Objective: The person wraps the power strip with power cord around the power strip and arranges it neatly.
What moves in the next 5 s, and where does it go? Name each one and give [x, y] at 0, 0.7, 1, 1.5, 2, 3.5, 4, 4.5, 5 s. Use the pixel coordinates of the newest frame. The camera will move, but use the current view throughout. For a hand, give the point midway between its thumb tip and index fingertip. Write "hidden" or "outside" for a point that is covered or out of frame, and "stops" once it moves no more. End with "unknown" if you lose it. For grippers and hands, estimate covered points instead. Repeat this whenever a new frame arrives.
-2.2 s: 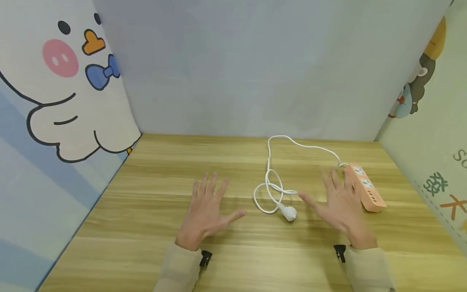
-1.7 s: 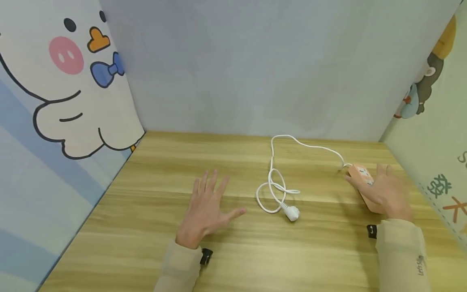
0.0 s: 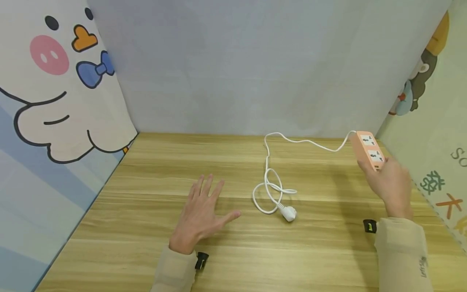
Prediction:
peach power strip with white cord: [369, 152] [350, 144] [336, 145] [324, 153] [320, 160] [302, 181] [297, 202] [293, 216] [289, 217]
right hand: [359, 164] [341, 153] [329, 156] [315, 164] [309, 169] [294, 189] [288, 208] [283, 219] [279, 218]

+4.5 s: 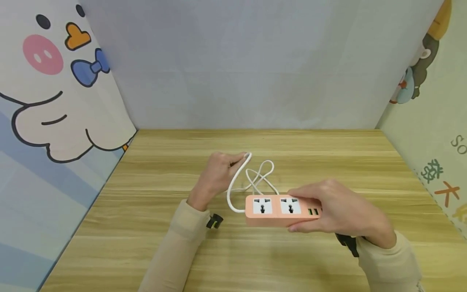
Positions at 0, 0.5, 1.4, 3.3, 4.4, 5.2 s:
peach power strip with white cord: [285, 210] [283, 211] [287, 188] [289, 196] [284, 210] [283, 198]
left hand: [245, 157] [243, 155] [261, 168] unknown
right hand: [280, 213] [276, 211] [286, 197] [284, 201] [277, 211] [279, 203]

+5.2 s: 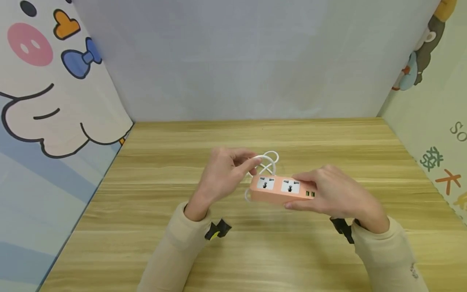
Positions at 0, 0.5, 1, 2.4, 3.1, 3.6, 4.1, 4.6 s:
peach power strip with white cord: [285, 190] [285, 178] [287, 159] [304, 143] [312, 140] [317, 140] [304, 151] [295, 168]
left hand: [257, 159] [260, 161] [263, 162] [268, 164] [262, 173] [261, 175] [259, 172] [252, 172]
right hand: [281, 195] [282, 186] [281, 168] [296, 151] [305, 148] [309, 147] [298, 158] [289, 174]

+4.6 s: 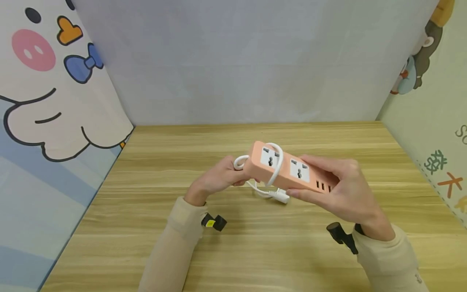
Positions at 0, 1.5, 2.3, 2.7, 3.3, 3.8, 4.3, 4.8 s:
peach power strip with white cord: [292, 171] [282, 210] [282, 218] [279, 214] [282, 204] [282, 195] [284, 183] [291, 172]
left hand: [250, 175] [250, 180] [248, 175] [250, 175] [250, 174] [253, 177] [258, 176] [263, 179]
right hand: [286, 178] [277, 209] [277, 222] [274, 216] [279, 209] [283, 204] [283, 192] [289, 182]

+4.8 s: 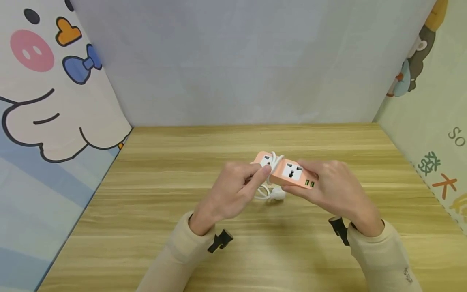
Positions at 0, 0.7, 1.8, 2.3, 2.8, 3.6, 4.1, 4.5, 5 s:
peach power strip with white cord: [286, 171] [291, 155] [299, 151] [299, 153] [319, 148] [303, 163] [298, 170] [292, 179] [287, 192]
left hand: [257, 178] [260, 177] [258, 180] [260, 180] [258, 180] [243, 164] [244, 157] [246, 160] [251, 167]
right hand: [284, 182] [286, 163] [293, 159] [296, 158] [314, 155] [299, 169] [292, 177] [286, 185] [281, 194]

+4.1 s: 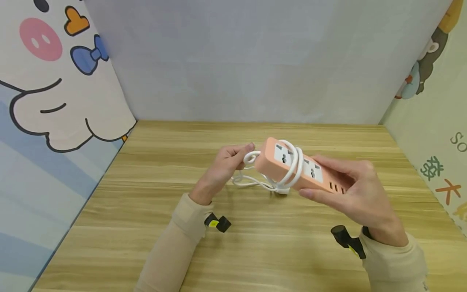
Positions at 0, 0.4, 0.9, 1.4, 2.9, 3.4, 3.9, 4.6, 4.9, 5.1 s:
peach power strip with white cord: [304, 170] [297, 179] [291, 192] [286, 201] [272, 210] [271, 204] [274, 193] [281, 169] [293, 157] [298, 149]
left hand: [248, 155] [251, 158] [256, 165] [259, 168] [257, 172] [258, 172] [264, 172] [265, 170] [267, 171] [268, 180]
right hand: [297, 177] [291, 185] [286, 194] [280, 201] [270, 213] [269, 205] [276, 199] [280, 175] [290, 165] [297, 161]

